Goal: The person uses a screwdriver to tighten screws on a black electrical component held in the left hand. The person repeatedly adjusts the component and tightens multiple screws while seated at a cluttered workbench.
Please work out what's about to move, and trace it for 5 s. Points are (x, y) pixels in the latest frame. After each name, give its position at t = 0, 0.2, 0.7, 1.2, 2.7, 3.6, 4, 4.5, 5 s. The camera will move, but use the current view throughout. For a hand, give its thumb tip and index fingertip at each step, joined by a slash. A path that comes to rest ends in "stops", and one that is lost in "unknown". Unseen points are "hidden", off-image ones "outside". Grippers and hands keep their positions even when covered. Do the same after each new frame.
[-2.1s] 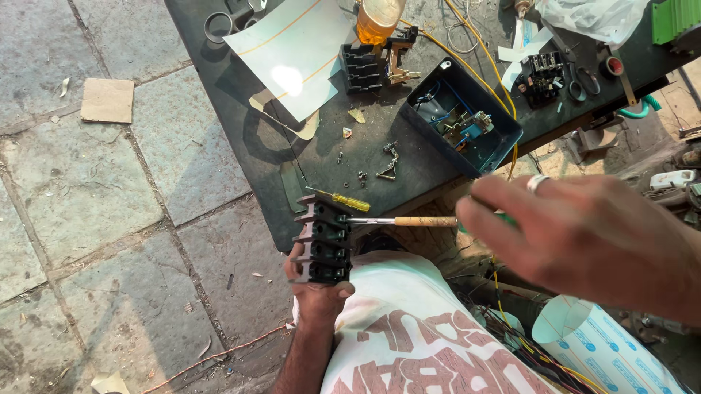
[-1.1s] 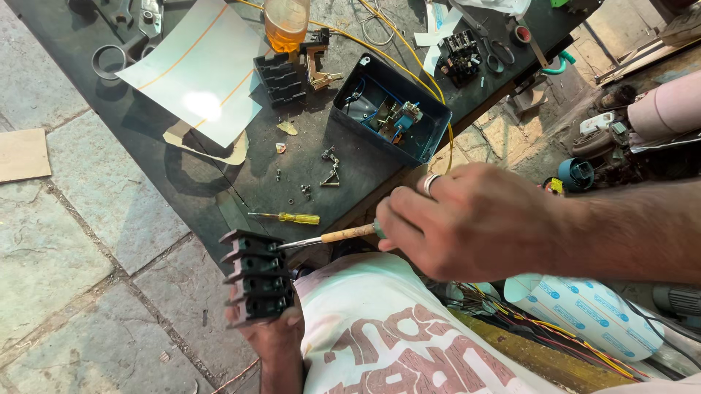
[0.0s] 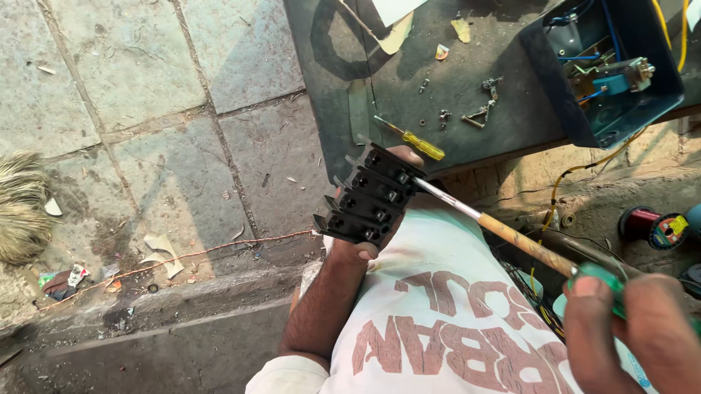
black ribbed electrical terminal block: (370, 197) (369, 197) (354, 202) (355, 197) (351, 205) (371, 189) (384, 182) (399, 177) (408, 182)
long green-handled screwdriver: (524, 243) (524, 251) (502, 261) (500, 260) (498, 194) (514, 175) (524, 178) (538, 169) (508, 114)
left hand: (363, 258)/(396, 155) (360, 255)/(400, 164) (339, 252)/(391, 156) (364, 242)/(393, 156) (399, 224)/(367, 156) (414, 212)/(388, 153) (429, 206)/(405, 147) (440, 206)/(412, 143) (422, 219)/(427, 155)
right hand: (594, 306)/(609, 291) (596, 296)/(617, 327) (571, 300)/(599, 321) (557, 294)/(589, 287) (568, 229)/(560, 181) (586, 208)/(596, 158) (590, 208)/(597, 162) (592, 195)/(607, 156) (528, 150)/(527, 119)

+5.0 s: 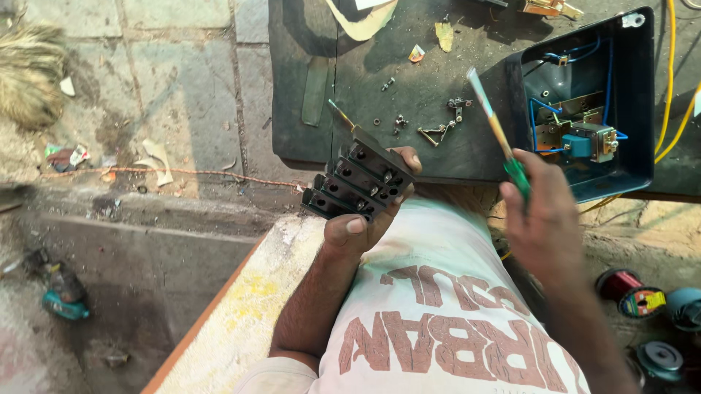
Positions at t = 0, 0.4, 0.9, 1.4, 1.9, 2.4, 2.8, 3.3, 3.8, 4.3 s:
black ribbed electrical terminal block: (359, 184) (381, 201) (391, 187) (402, 173) (543, 184) (531, 204) (510, 194) (504, 196) (502, 220) (454, 212)
long green-handled screwdriver: (503, 142) (465, 85) (479, 86) stops
left hand: (356, 225)/(391, 162) (408, 236)/(403, 165) (413, 222)/(408, 168) (428, 223)/(419, 154) (479, 240)/(461, 170) (467, 251)/(434, 184) (457, 245)/(422, 173) (444, 244)/(405, 156) (454, 238)/(430, 172) (442, 262)/(426, 158)
right hand: (505, 186)/(517, 154) (458, 171)/(465, 130) (434, 183)/(425, 174) (446, 171)/(449, 164) (550, 182)/(508, 158) (547, 188)/(511, 175) (516, 199)/(497, 177) (548, 199)/(516, 185) (531, 215)/(520, 183) (463, 194)/(487, 156)

